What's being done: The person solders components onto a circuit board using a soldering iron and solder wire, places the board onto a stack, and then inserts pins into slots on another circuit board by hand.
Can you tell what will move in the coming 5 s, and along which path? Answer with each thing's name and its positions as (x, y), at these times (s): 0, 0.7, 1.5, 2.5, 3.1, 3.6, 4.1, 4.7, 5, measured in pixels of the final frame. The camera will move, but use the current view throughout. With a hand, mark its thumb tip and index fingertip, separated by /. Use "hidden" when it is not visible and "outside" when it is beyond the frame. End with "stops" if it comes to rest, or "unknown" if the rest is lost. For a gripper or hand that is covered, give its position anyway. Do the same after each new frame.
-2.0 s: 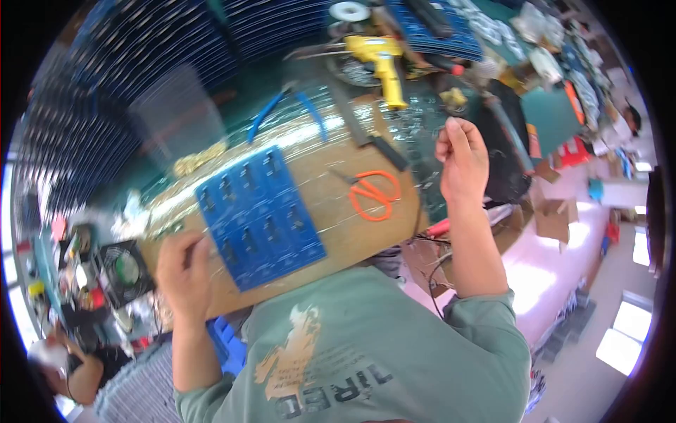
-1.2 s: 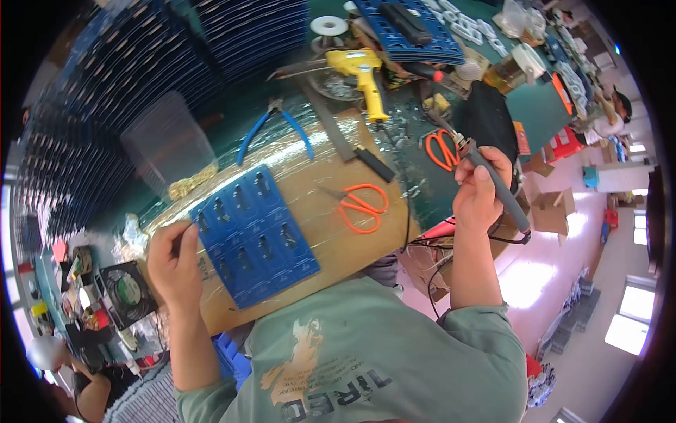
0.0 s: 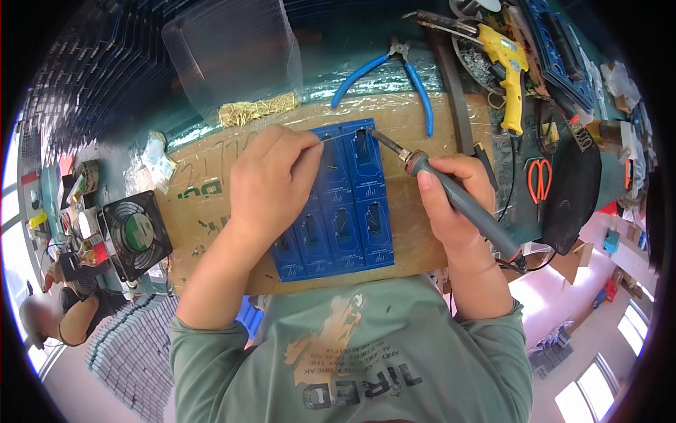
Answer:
gray-handled soldering iron: (437, 179) (427, 181) (423, 189) (421, 189) (426, 202) (421, 206) (419, 207) (412, 214) (431, 209)
thin silver solder wire: (334, 137) (334, 140) (330, 147) (329, 149) (333, 158) (334, 163) (333, 163) (336, 165) (328, 152)
left hand: (316, 148)/(312, 144) (317, 148)/(316, 145) (312, 158)/(308, 153) (312, 159)/(311, 157) (314, 166)/(313, 162) (315, 171)/(314, 166) (317, 170)/(316, 166) (320, 172)/(319, 167) (310, 167)/(311, 159)
right hand: (414, 178)/(431, 163) (409, 179)/(428, 163) (406, 188)/(424, 173) (404, 190)/(421, 174) (408, 201)/(428, 183) (403, 209)/(422, 191) (402, 210)/(422, 192) (394, 218)/(415, 201) (411, 224)/(436, 195)

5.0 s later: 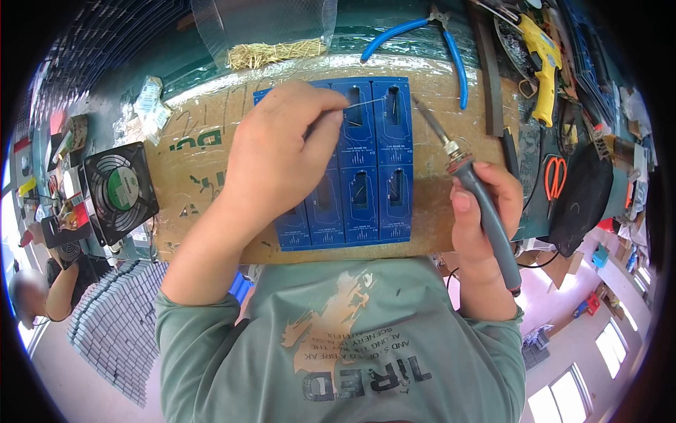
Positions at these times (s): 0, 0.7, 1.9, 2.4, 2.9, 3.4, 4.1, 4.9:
gray-handled soldering iron: (471, 183) (438, 156) (423, 160) (420, 161) (418, 163) (418, 181) (408, 189) (383, 153)
thin silver solder wire: (359, 104) (322, 91) (321, 100) (319, 104) (319, 106) (322, 119) (321, 119) (283, 99)
left hand: (335, 118)/(337, 109) (302, 104)/(298, 98) (298, 110)/(295, 103) (300, 112)/(297, 106) (300, 114)/(297, 109) (302, 128)/(299, 120) (303, 127)/(302, 119) (265, 109)/(266, 103)
right hand: (442, 197)/(473, 169) (413, 158)/(431, 141) (397, 160)/(421, 143) (393, 161)/(416, 144) (392, 165)/(416, 146) (393, 182)/(414, 163) (385, 188)/(407, 171) (359, 155)/(376, 137)

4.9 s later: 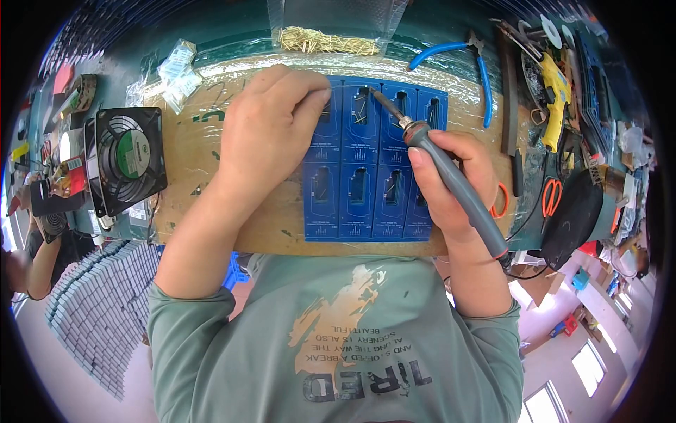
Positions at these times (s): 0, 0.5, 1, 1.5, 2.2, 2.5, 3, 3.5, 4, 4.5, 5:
gray-handled soldering iron: (433, 154) (429, 152) (423, 158) (422, 160) (425, 172) (422, 174) (414, 184) (411, 187) (403, 149) (392, 142) (385, 147)
thin silver solder wire: (342, 88) (343, 90) (338, 95) (336, 98) (337, 112) (336, 112) (339, 115) (339, 116) (310, 85) (308, 87) (299, 92)
left hand: (323, 93)/(323, 88) (324, 96)/(325, 89) (319, 102)/(317, 98) (319, 104)/(318, 101) (320, 116)/(316, 112) (320, 117)/(316, 113) (321, 119)/(320, 113) (322, 118)/(321, 110) (294, 93)/(289, 83) (293, 96)/(288, 85) (283, 98)/(278, 88)
right hand: (410, 154)/(430, 139) (406, 154)/(428, 139) (400, 160)/(423, 142) (399, 162)/(421, 144) (401, 174)/(423, 156) (398, 175)/(420, 158) (391, 182)/(411, 167) (390, 184)/(413, 170) (378, 153)/(396, 133) (369, 148)/(385, 127) (359, 154)/(377, 132)

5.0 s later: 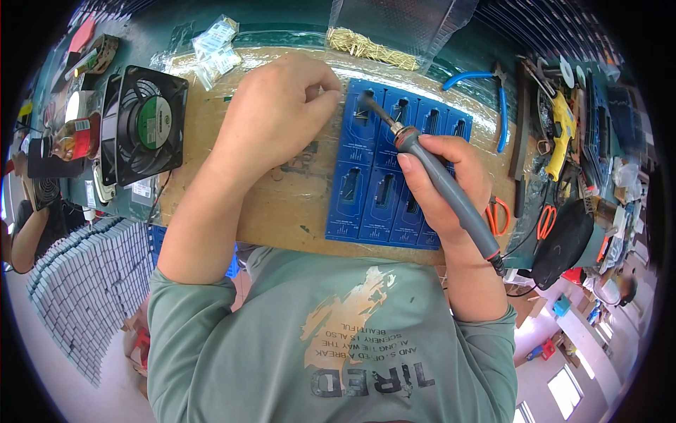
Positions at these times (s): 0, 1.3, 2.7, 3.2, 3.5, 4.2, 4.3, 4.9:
gray-handled soldering iron: (425, 158) (421, 164) (433, 190) (425, 234) (419, 235) (416, 236) stops
thin silver solder wire: (346, 92) (350, 99) hidden (347, 165) (341, 174) (339, 175) (338, 175) (332, 179)
left hand: (332, 94)/(326, 84) (333, 101)/(326, 93) (330, 87)/(335, 77) (325, 171)/(324, 161) (322, 181)/(320, 174) (320, 186)/(318, 177) (321, 187)/(319, 177) (312, 190)/(310, 181)
right hand: (400, 161)/(420, 143) (397, 167)/(419, 147) (406, 191)/(432, 174) (400, 240)/(427, 220) (393, 240)/(418, 219) (392, 238)/(415, 220) (392, 238)/(415, 220) (391, 241)/(413, 224)

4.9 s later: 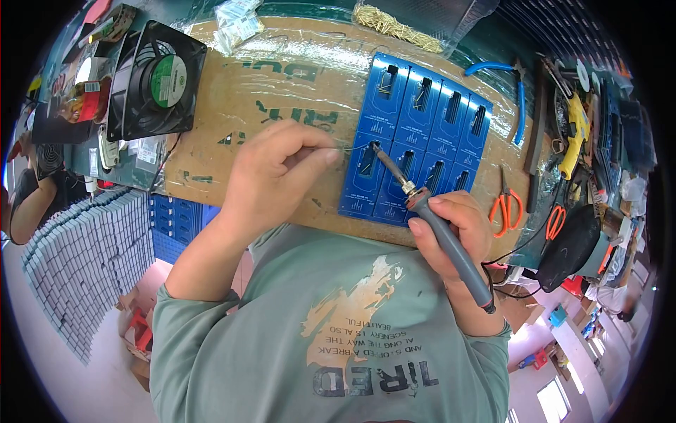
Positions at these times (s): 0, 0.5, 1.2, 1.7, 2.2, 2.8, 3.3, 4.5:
gray-handled soldering iron: (432, 217) (427, 217) (427, 221) (420, 236) (409, 241) (409, 244) (434, 241) (457, 230)
thin silver solder wire: (352, 149) (350, 152) (349, 153) (345, 169) (345, 168) (347, 168) (341, 152) (399, 157)
left hand: (329, 159)/(327, 150) (329, 160)/(329, 152) (330, 162)/(328, 153) (325, 176)/(323, 169) (327, 176)/(325, 168) (328, 176)/(327, 167) (325, 161)/(324, 153) (381, 162)/(379, 156)
right hand: (408, 220)/(433, 202) (403, 223)/(427, 204) (402, 227)/(425, 209) (397, 236)/(421, 225) (388, 240)/(414, 230) (384, 244)/(412, 233) (409, 239)/(439, 228) (432, 228)/(462, 215)

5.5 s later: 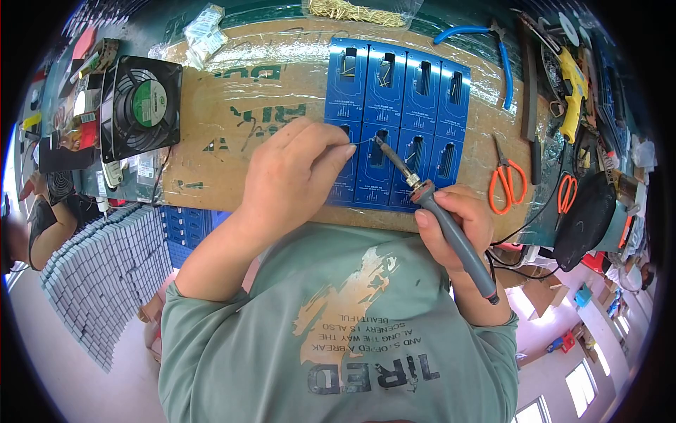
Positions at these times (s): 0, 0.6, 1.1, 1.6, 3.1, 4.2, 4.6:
gray-handled soldering iron: (436, 210) (435, 213) (430, 224) (418, 233) (470, 212) (470, 205) (468, 216)
thin silver solder wire: (361, 142) (360, 143) (358, 159) (360, 159) (413, 144) (406, 139) (403, 148)
left hand: (345, 150)/(342, 144) (343, 153)/(340, 146) (340, 168)/(338, 160) (344, 166)/(344, 160) (392, 150)/(398, 143) (380, 150)/(386, 141) (381, 156)/(386, 148)
right hand: (413, 212)/(439, 195) (412, 215)/(438, 199) (407, 228)/(431, 209) (396, 232)/(422, 222) (449, 208)/(476, 196) (449, 202)/(476, 190) (447, 213)/(474, 202)

